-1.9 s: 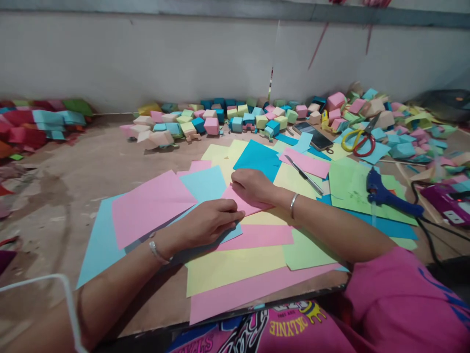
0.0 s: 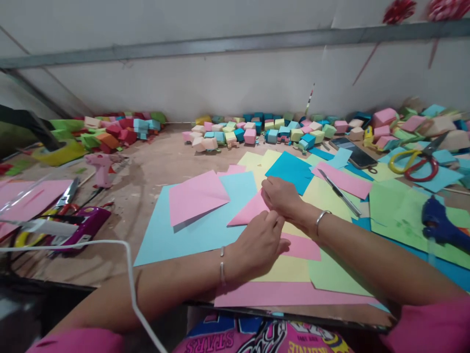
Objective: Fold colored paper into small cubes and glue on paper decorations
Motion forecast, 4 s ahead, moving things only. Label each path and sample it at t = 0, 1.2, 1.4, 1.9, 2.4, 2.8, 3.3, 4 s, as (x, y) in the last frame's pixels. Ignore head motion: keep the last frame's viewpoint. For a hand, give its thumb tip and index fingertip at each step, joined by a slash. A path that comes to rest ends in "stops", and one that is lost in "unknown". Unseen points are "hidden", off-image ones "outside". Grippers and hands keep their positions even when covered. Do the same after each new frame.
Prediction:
small pink paper square: (256, 209) (261, 203) (259, 200) (248, 185) (250, 179) (252, 179) (247, 186) (252, 179)
left hand: (290, 243)/(282, 234) (236, 195)/(239, 188) (235, 204)/(236, 192) (231, 200)/(225, 189) (238, 179)/(233, 181) (243, 178)/(243, 178) (231, 175)/(234, 180) (235, 180)/(247, 178)
right hand: (266, 191)/(266, 193) (270, 179)/(268, 185) (267, 179)/(268, 183) (268, 182)/(270, 184) (275, 169)/(281, 172) (264, 182)/(266, 174) (270, 182)/(268, 178) (271, 180)/(270, 176)

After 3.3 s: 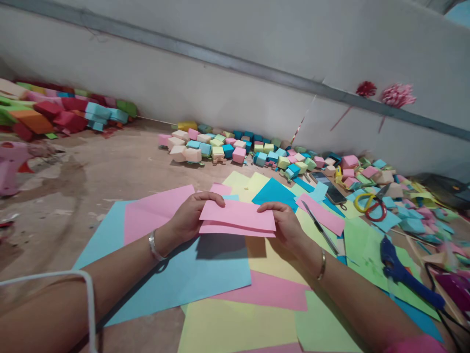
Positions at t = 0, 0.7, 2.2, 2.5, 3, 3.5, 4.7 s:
small pink paper square: (238, 218) (245, 210) (242, 212) (242, 221) (243, 228) (243, 233) (240, 233)
left hand: (222, 204)/(224, 209) (226, 211)/(240, 209) (242, 212)/(239, 219) (237, 216)/(229, 228) (240, 221)/(227, 232) (244, 225)/(239, 235) (227, 220)/(229, 222)
right hand: (263, 215)/(261, 210) (265, 212)/(262, 207) (245, 232)/(248, 237) (260, 211)/(265, 196) (269, 204)/(271, 211) (265, 209)/(264, 202) (266, 219)/(265, 225)

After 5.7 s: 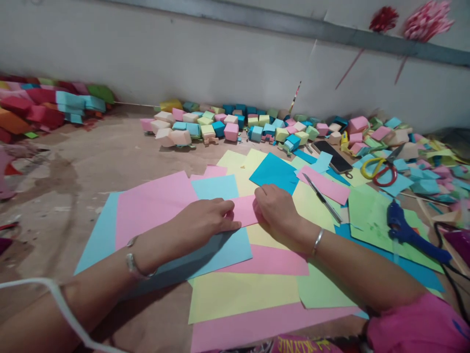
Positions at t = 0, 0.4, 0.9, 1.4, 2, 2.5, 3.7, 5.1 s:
small pink paper square: (241, 211) (235, 213) (235, 210) (236, 213) (237, 209) (242, 205) (238, 207) (239, 178)
left hand: (232, 223)/(232, 229) (216, 254)/(219, 255) (245, 242)/(246, 221) (240, 255)/(222, 251) (239, 239)/(249, 224) (254, 231)/(263, 217) (258, 254)/(261, 220) (225, 183)/(221, 188)
right hand: (262, 207)/(261, 205) (266, 199)/(262, 203) (262, 202)/(261, 205) (265, 199)/(264, 204) (261, 195)/(261, 200) (262, 196)/(261, 199) (256, 194)/(257, 195) (269, 174)/(269, 183)

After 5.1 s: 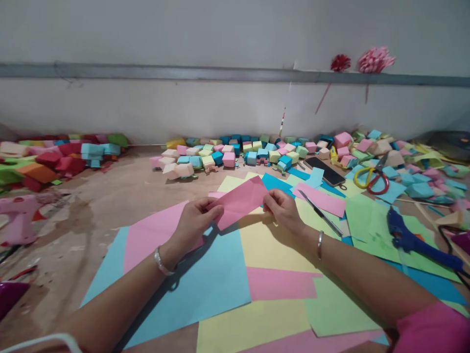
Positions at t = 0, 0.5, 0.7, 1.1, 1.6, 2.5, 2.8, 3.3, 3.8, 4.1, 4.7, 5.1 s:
small pink paper square: (238, 202) (242, 206) (241, 214) (239, 220) (228, 221) (233, 219) (230, 222) (239, 203) (241, 203) (238, 207) (239, 218) (238, 232)
left hand: (226, 208)/(223, 213) (234, 218)/(228, 224) (230, 210)/(230, 228) (233, 218)/(245, 210) (237, 222)/(239, 206) (229, 218)/(226, 204) (231, 221)/(231, 209) (228, 220)/(233, 213) (227, 217)/(224, 211) (220, 208)/(216, 201) (222, 212)/(222, 216) (223, 222)/(220, 229)
right hand: (265, 195)/(266, 203) (254, 205)/(259, 211) (249, 213)/(258, 222) (248, 217)/(253, 224) (248, 232)/(230, 228) (257, 225)/(248, 229) (251, 232)/(240, 229) (260, 205)/(264, 214) (261, 204)/(265, 212) (259, 204)/(263, 190) (262, 200)/(262, 202) (259, 212)/(260, 217)

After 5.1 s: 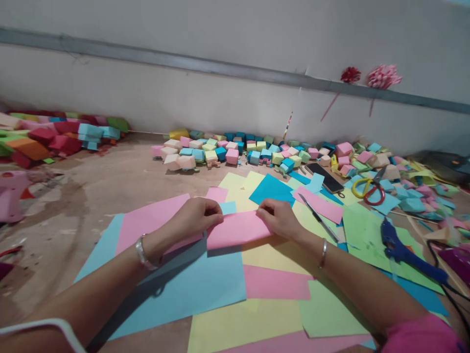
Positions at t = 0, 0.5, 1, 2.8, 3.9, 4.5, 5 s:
left hand: (224, 218)/(220, 225) (219, 227)/(220, 228) (238, 229)/(241, 234) unknown
right hand: (260, 211)/(260, 217) (256, 216)/(261, 223) (255, 218)/(261, 223) (278, 263)/(273, 262) (245, 265)/(228, 254) (245, 266)/(226, 255) (246, 268)/(214, 258)

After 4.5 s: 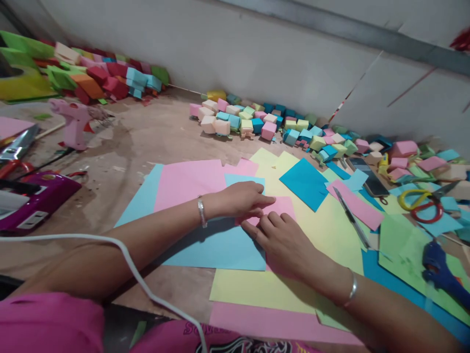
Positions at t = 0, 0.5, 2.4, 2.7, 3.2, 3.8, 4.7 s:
small pink paper square: (266, 210) (262, 211) hidden (261, 203) (280, 178) (257, 193) (257, 194)
right hand: (266, 239)/(249, 224) (266, 241)/(237, 224) (299, 199)/(285, 211) (279, 203)/(275, 187) (295, 181)/(295, 181) (287, 204)/(271, 203) (273, 217)/(281, 221)

